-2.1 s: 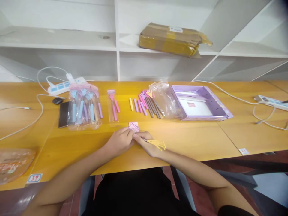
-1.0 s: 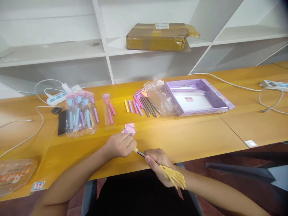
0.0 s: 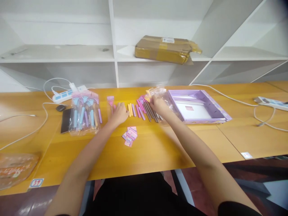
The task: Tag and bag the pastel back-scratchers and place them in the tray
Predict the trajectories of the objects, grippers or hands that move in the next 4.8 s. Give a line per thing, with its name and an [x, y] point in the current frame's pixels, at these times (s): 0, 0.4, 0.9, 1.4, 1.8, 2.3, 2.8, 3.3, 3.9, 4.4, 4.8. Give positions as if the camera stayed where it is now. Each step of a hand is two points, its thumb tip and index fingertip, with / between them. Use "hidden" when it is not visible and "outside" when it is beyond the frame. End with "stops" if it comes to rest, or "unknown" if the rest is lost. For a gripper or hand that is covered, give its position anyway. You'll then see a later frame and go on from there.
pink handle grip: [116, 110] [116, 110] [116, 110] [118, 112] [127, 113] stops
pink back-scratcher with metal shaft: [111, 104] [111, 104] [112, 108] [112, 115] [136, 128] [120, 148] [119, 148] [117, 148] [131, 136] [141, 133] [138, 126]
pink handle grip: [114, 116] [114, 116] hidden hidden hidden [109, 165] [108, 163] [108, 163] [123, 153] [130, 142] [128, 136]
pink paper tag: [110, 98] [110, 98] [110, 98] [116, 104] [150, 118] [132, 129] [131, 129] [142, 120] [136, 125] [132, 129] [132, 129]
clear plastic sleeve: [111, 106] [111, 106] [111, 110] [112, 115] [137, 128] [115, 152] [113, 153] [113, 151] [133, 132] [153, 116] [166, 95]
left hand: [125, 110]/[125, 106] [120, 121]/[123, 119] [118, 123]/[119, 117] [110, 124]/[108, 116] [125, 137]/[129, 125] [131, 140]/[133, 131] [130, 140]/[133, 128] [127, 139]/[131, 130] [133, 147]/[135, 140] [136, 148]/[136, 150] [133, 140]/[132, 144]
right hand: [151, 102]/[152, 101] [150, 103]/[150, 102] [139, 124]/[140, 127] [139, 124]/[141, 127] [142, 121]/[141, 117] [135, 128]/[137, 120] [137, 128]/[135, 127] [142, 120]/[142, 123] [142, 119]/[144, 124] [160, 110]/[161, 111] [171, 86]/[171, 86]

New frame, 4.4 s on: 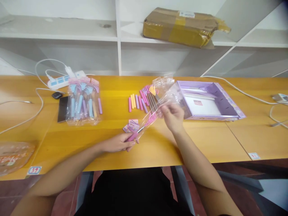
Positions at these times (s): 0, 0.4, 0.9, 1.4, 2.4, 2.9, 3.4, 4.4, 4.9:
pink back-scratcher with metal shaft: [143, 127] [141, 120] [137, 116] [147, 139] [142, 133] [145, 131] [176, 111] [159, 97] [160, 101]
pink handle grip: [132, 138] [130, 132] [127, 127] [133, 139] [130, 127] [123, 124] [112, 106] [129, 103] [129, 104]
clear plastic sleeve: [158, 109] [175, 86] [165, 96] hidden hidden hidden hidden hidden hidden
left hand: [137, 143]/[137, 144] [134, 134]/[133, 139] [131, 129]/[133, 133] [134, 140]/[133, 139] [126, 123]/[124, 128] [120, 117]/[116, 124] [112, 111]/[112, 110] [130, 110]/[131, 104] [129, 110]/[131, 105]
right hand: [168, 103]/[168, 104] [182, 75]/[181, 76] [169, 88]/[169, 86] [132, 135]/[135, 144] [134, 128]/[142, 137] [140, 126]/[147, 136] [168, 108]/[174, 118] [160, 95]/[158, 94] [170, 94]/[173, 85]

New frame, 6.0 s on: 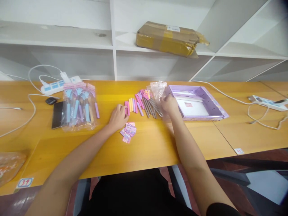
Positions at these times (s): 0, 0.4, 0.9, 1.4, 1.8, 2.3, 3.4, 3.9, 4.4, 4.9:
purple back-scratcher with metal shaft: [94, 98] [94, 98] [94, 98] [94, 98] [94, 98] [94, 98] [94, 98] [88, 91] [126, 117] [119, 135]
pink paper tag: hidden hidden hidden hidden hidden [91, 88] [91, 88] [87, 87] [135, 111] [133, 125]
clear plastic sleeve: hidden hidden hidden hidden hidden [96, 106] [96, 106] [90, 97] [125, 118] [124, 131]
left hand: [126, 114]/[127, 109] [126, 114]/[127, 109] [126, 114]/[127, 109] [126, 114]/[127, 109] [126, 115]/[128, 109] [127, 115]/[128, 108] [126, 114]/[126, 107] [95, 103]/[89, 93] [123, 124]/[131, 117] [132, 135]/[131, 124]
right hand: [162, 97]/[164, 99] [159, 97]/[163, 96] [165, 95]/[164, 94] [152, 92]/[156, 85] [155, 94]/[155, 90] [152, 97]/[156, 102] [145, 94]/[150, 97] [154, 107]/[153, 109] [141, 120]/[147, 102] [138, 123]/[136, 117]

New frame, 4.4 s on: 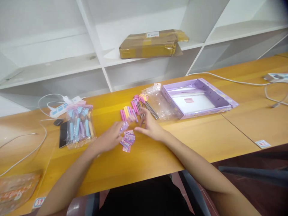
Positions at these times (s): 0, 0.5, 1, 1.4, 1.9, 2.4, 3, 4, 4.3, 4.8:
purple back-scratcher with metal shaft: [124, 127] [118, 146] [114, 147] [114, 148] [132, 139] [138, 142] [136, 143] [147, 148] [174, 128] [146, 104]
purple handle grip: hidden hidden hidden [96, 168] [121, 149] [123, 150] [122, 147] [110, 139] [102, 125] [117, 119]
pink paper tag: [131, 119] [130, 134] [135, 128] [132, 131] [128, 134] stops
clear plastic sleeve: [122, 128] [123, 141] [119, 142] [122, 139] [144, 118] [161, 91] hidden hidden hidden hidden
left hand: [120, 134]/[127, 126] [128, 145]/[129, 133] [123, 144]/[125, 136] [124, 145]/[122, 139] [127, 155]/[127, 155] [126, 151]/[127, 158] [127, 150]/[126, 150] [108, 133]/[106, 139] [107, 129]/[105, 122] [119, 121]/[115, 113]
right hand: [136, 128]/[139, 110] [134, 131]/[130, 126] [136, 124]/[135, 127] [126, 149]/[124, 142] [146, 112]/[143, 117] [162, 90]/[163, 90] [133, 150]/[135, 143] [139, 145]/[150, 155] [158, 128]/[162, 135] [146, 108]/[145, 105]

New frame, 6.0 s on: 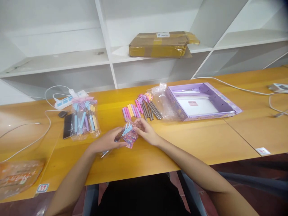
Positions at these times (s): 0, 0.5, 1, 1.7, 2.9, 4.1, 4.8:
blue back-scratcher with metal shaft: [121, 136] [117, 147] [116, 147] [110, 135] [130, 130] [153, 147] [155, 108]
blue handle grip: [105, 154] [102, 162] [102, 160] [98, 153] [119, 138] [116, 133] [122, 118]
pink paper tag: [134, 124] [132, 128] [134, 128] [132, 131] stops
clear plastic sleeve: [121, 136] [113, 152] [114, 150] [116, 128] hidden hidden hidden
left hand: [128, 141]/[127, 137] [129, 138]/[132, 130] [130, 139]/[133, 131] [119, 130]/[119, 130] [125, 140]/[126, 144] [113, 129]/[111, 135] [118, 116]/[114, 109]
right hand: [134, 128]/[134, 125] [134, 129]/[137, 124] [136, 127]/[136, 129] [132, 134]/[131, 129] unknown

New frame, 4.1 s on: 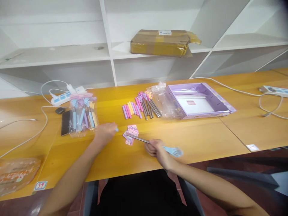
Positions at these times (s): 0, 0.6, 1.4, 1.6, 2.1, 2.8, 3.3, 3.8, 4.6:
blue back-scratcher with metal shaft: [154, 144] [155, 106] [144, 103] stops
blue handle grip: [116, 130] [122, 115] stops
blue back-scratcher with metal shaft: hidden hidden hidden hidden [76, 107] [124, 135] [121, 142] [115, 137] [129, 136]
pink paper tag: hidden hidden hidden hidden hidden [137, 120] [136, 126] [142, 120] [129, 130]
clear plastic sleeve: hidden hidden hidden hidden [76, 108] [126, 132] [122, 142] [119, 133] [137, 125]
bunch of bagged yellow and blue back-scratchers: [92, 115] [92, 115] [93, 112] [97, 113] stops
left hand: [114, 126]/[112, 132] [118, 114]/[114, 106] [95, 118]/[87, 111] [93, 114]/[86, 109] [85, 114]/[80, 110] [130, 138]/[128, 124] [132, 142]/[133, 127] [125, 137]/[128, 131] [127, 146]/[128, 147]
right hand: [149, 139]/[157, 151] [154, 108]/[156, 108] [148, 110]/[148, 112] [148, 114]/[149, 116] [148, 115]/[149, 120] [136, 126]/[134, 127] [141, 123]/[139, 123] [143, 118]/[143, 121] [148, 112]/[146, 119]

